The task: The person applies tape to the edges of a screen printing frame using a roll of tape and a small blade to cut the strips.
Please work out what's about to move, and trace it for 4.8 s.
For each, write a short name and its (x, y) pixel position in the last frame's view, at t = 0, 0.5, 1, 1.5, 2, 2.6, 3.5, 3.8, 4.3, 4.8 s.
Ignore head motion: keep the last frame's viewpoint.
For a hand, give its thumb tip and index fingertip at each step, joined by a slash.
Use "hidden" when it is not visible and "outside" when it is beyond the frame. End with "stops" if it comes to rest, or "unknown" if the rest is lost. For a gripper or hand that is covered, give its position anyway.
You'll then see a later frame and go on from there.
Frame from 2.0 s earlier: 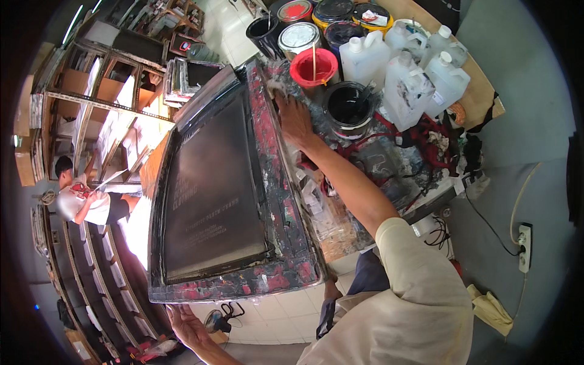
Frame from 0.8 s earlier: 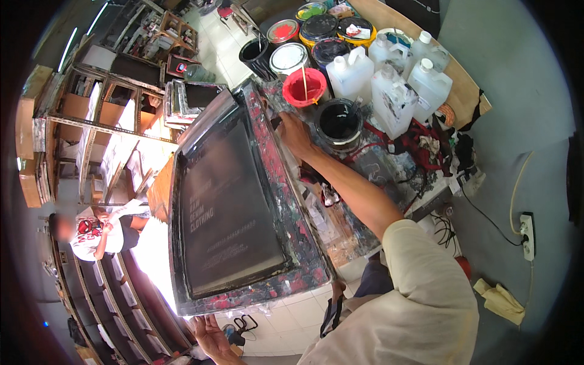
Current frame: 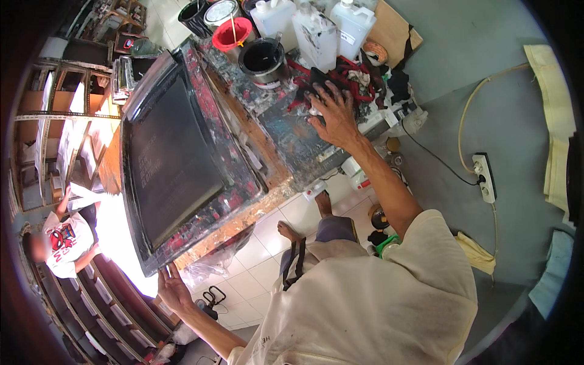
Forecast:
paint-stained screen printing frame: (181, 157) (178, 167) (170, 171) (170, 171) (170, 171) (170, 171) hidden hidden hidden hidden
white tape roll with pink core: hidden hidden hidden hidden hidden hidden (272, 190) (270, 205) (271, 220) (275, 222)
left hand: (158, 270)/(159, 263) (158, 267)/(159, 258) (256, 302)/(256, 296) (274, 275)/(278, 272) (279, 163)/(278, 160) (298, 112)/(296, 107) (276, 199)/(274, 195) (277, 214)/(273, 210) (277, 226)/(272, 223) (279, 228)/(276, 222)
right hand: (316, 116)/(313, 95) (350, 237)/(353, 226) (317, 302)/(317, 297) (317, 264)/(316, 259) (334, 206)/(335, 202) (343, 211)/(347, 207) (293, 211)/(290, 204) (282, 216)/(279, 212) (280, 224)/(280, 219) (285, 225)/(283, 222)

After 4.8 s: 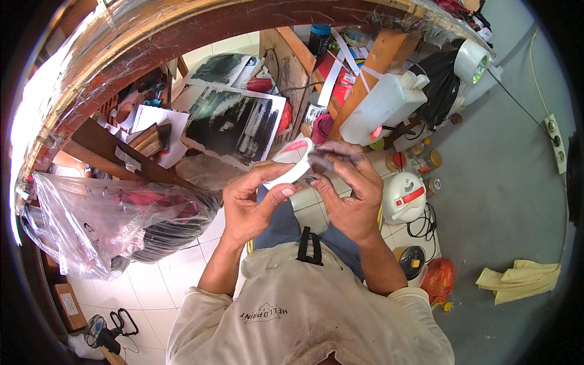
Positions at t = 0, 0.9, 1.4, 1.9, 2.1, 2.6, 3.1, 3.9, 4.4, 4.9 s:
white tape roll with pink core: (288, 162) (296, 171) (310, 169) (310, 143) (309, 144) (320, 179) (309, 182) (311, 183) (315, 186) (326, 197)
orange utility knife: (375, 133) (375, 133) (397, 137) (378, 199) (370, 192) (377, 198) (358, 199) (357, 209) (354, 211) (402, 225)
left hand: (293, 188)/(290, 170) (299, 180)/(296, 172) (307, 167)/(305, 155) (322, 172)/(329, 161) (324, 176)/(332, 165) (321, 167)/(321, 161) (327, 174)/(324, 170) (330, 177)/(326, 174) (332, 181)/(326, 174) (338, 190)/(300, 142)
right hand: (313, 180)/(318, 160) (340, 186)/(369, 156) (386, 143)/(400, 137) (377, 211)/(374, 184) (370, 210)/(367, 178) (382, 202)/(372, 181) (358, 194)/(349, 163) (354, 193)/(336, 171) (347, 195)/(336, 175) (417, 209)/(374, 176)

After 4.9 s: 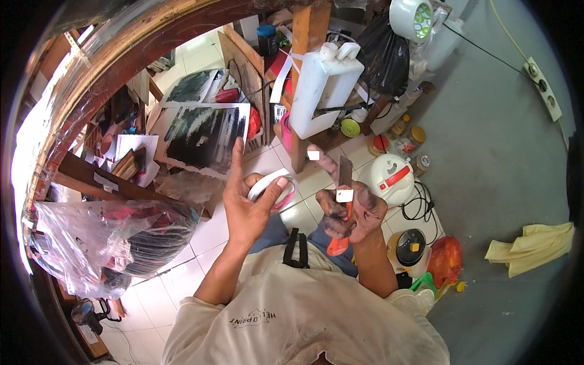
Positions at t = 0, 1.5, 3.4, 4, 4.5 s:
white tape roll with pink core: (273, 189) (112, 85) (67, 29) (33, 105) (24, 142)
orange utility knife: (344, 206) hidden outside stops
small piece of white tape: (314, 155) hidden (102, 2) (104, 57) hidden
left hand: (283, 180)/(239, 141) (130, 166)/(156, 10) unknown
right hand: (369, 187)/(318, 160) outside/(273, 22) (121, 3)/(127, 3) (111, 53)/(116, 54) (150, 56)/(154, 53)

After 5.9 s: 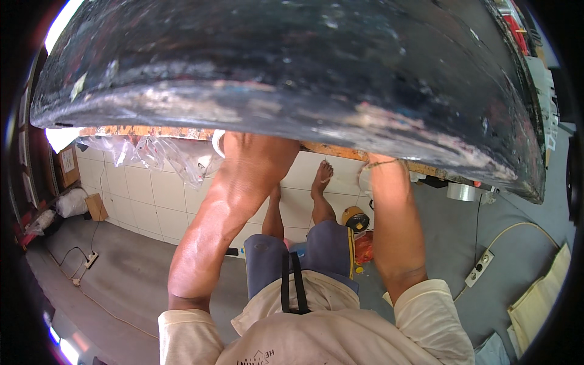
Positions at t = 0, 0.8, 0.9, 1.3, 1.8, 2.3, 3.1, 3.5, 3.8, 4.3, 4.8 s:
white tape roll with pink core: (222, 143) (223, 142) (225, 140) (225, 141) (226, 146) (228, 151) (230, 151) (231, 150) (231, 150) (233, 150) (238, 145)
orange utility knife: hidden (474, 174) (474, 169) (459, 190) (361, 97) hidden hidden hidden hidden hidden hidden
left hand: (290, 132)/(293, 122) (284, 131)/(288, 124) (285, 126)/(288, 120) (285, 124)/(289, 88) (275, 133)/(282, 95) (282, 138)/(290, 107) (295, 158)/(289, 153) (296, 161)/(291, 153) (291, 158)/(289, 150) (291, 158)/(291, 151) (303, 126)/(305, 121)
right hand: (352, 78)/(358, 66) (474, 179)/(481, 175) (474, 177)/(480, 172) (453, 195)/(460, 180) (378, 125)/(375, 96) (362, 112)/(370, 98) (412, 96)/(393, 86) (412, 95)/(394, 85) (416, 98)/(399, 87) (420, 86)/(405, 77) (420, 87)/(405, 80)

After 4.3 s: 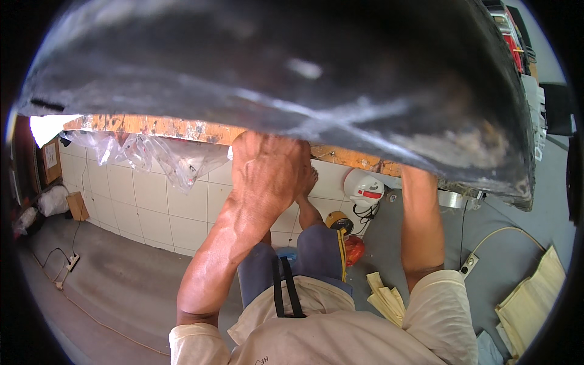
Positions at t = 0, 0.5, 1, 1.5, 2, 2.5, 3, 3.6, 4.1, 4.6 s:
white tape roll with pink core: (231, 153) (238, 148) (237, 156) (239, 157) (240, 157) (239, 155) (238, 152) (227, 140) (316, 192) (378, 214)
orange utility knife: hidden hidden hidden hidden hidden hidden (382, 160) (408, 235) (407, 239) (404, 244)
left hand: (292, 165)/(291, 157) (306, 132)/(308, 126) (295, 150)/(293, 146) (300, 149)/(296, 149) (299, 143)/(297, 142) (299, 141)/(295, 132) (300, 137)/(299, 132) (293, 124)/(295, 92) (296, 168)/(298, 144) (368, 242)/(373, 214)
right hand: (419, 98)/(404, 88) (419, 99)/(404, 91) (399, 102)/(386, 96) (400, 101)/(388, 96) (391, 100)/(380, 97) (390, 97)/(380, 95) (378, 137)/(372, 135) (421, 210)/(418, 193) (460, 180)/(465, 176) (408, 223)/(402, 209)

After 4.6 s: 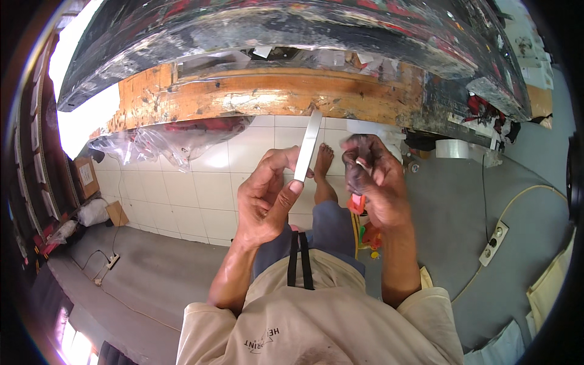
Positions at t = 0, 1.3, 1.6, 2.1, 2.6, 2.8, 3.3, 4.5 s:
white tape roll with pink core: (306, 153) (285, 159) (286, 160) (287, 163) (290, 162) (293, 161) (254, 121) (244, 105)
orange utility knife: (357, 190) (358, 213) (339, 193) (338, 184) (342, 184) (346, 184) (381, 174) (386, 151)
left hand: (300, 184)/(300, 154) (296, 159)/(294, 149) (294, 158)/(293, 149) (297, 162)/(295, 153) (301, 161)/(299, 151) (303, 161)/(302, 148) (261, 141)/(256, 110) (345, 89)/(350, 99)
right hand: (353, 163)/(347, 149) (343, 153)/(355, 113) (332, 163)/(319, 135) (330, 157)/(314, 143) (335, 158)/(318, 142) (338, 157)/(320, 143) (396, 137)/(378, 116) (395, 115)/(381, 115)

